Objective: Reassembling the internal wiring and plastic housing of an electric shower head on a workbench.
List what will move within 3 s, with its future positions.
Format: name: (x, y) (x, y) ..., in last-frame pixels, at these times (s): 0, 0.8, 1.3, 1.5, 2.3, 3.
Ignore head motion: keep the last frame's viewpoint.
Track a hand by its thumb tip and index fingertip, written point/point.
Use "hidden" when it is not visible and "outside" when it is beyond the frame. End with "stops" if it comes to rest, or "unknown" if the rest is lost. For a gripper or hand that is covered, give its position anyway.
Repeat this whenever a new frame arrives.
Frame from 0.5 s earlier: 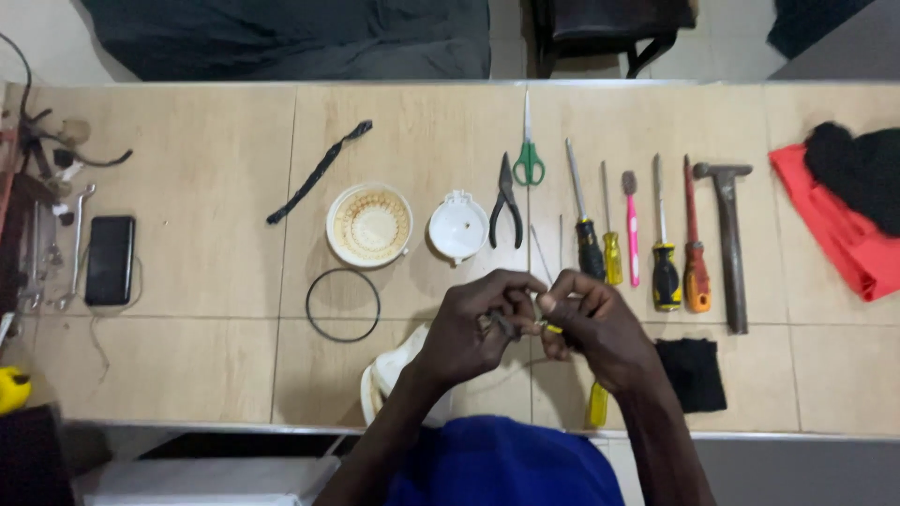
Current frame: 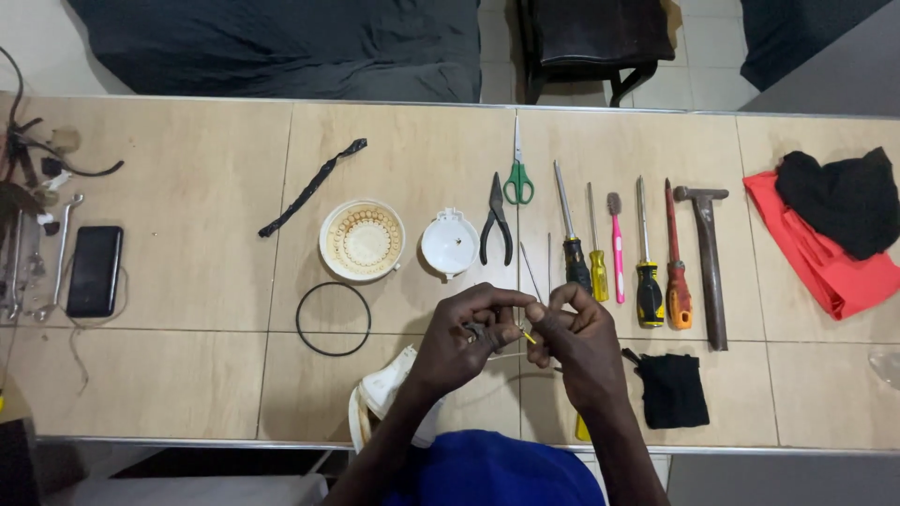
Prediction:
small wire assembly with yellow-green lead: (509, 332) (495, 308) (495, 305) (499, 308) (495, 310) (472, 300)
left hand: (522, 325)/(530, 300) (506, 302)/(504, 305) (507, 310)/(497, 311) (507, 314)/(503, 308) (496, 311)/(504, 316) (486, 301)/(476, 284)
right hand: (531, 307)/(550, 314) (530, 315)/(523, 319) (513, 315)/(518, 324) (517, 314)/(519, 325) (509, 322)/(513, 330) (555, 294)/(551, 296)

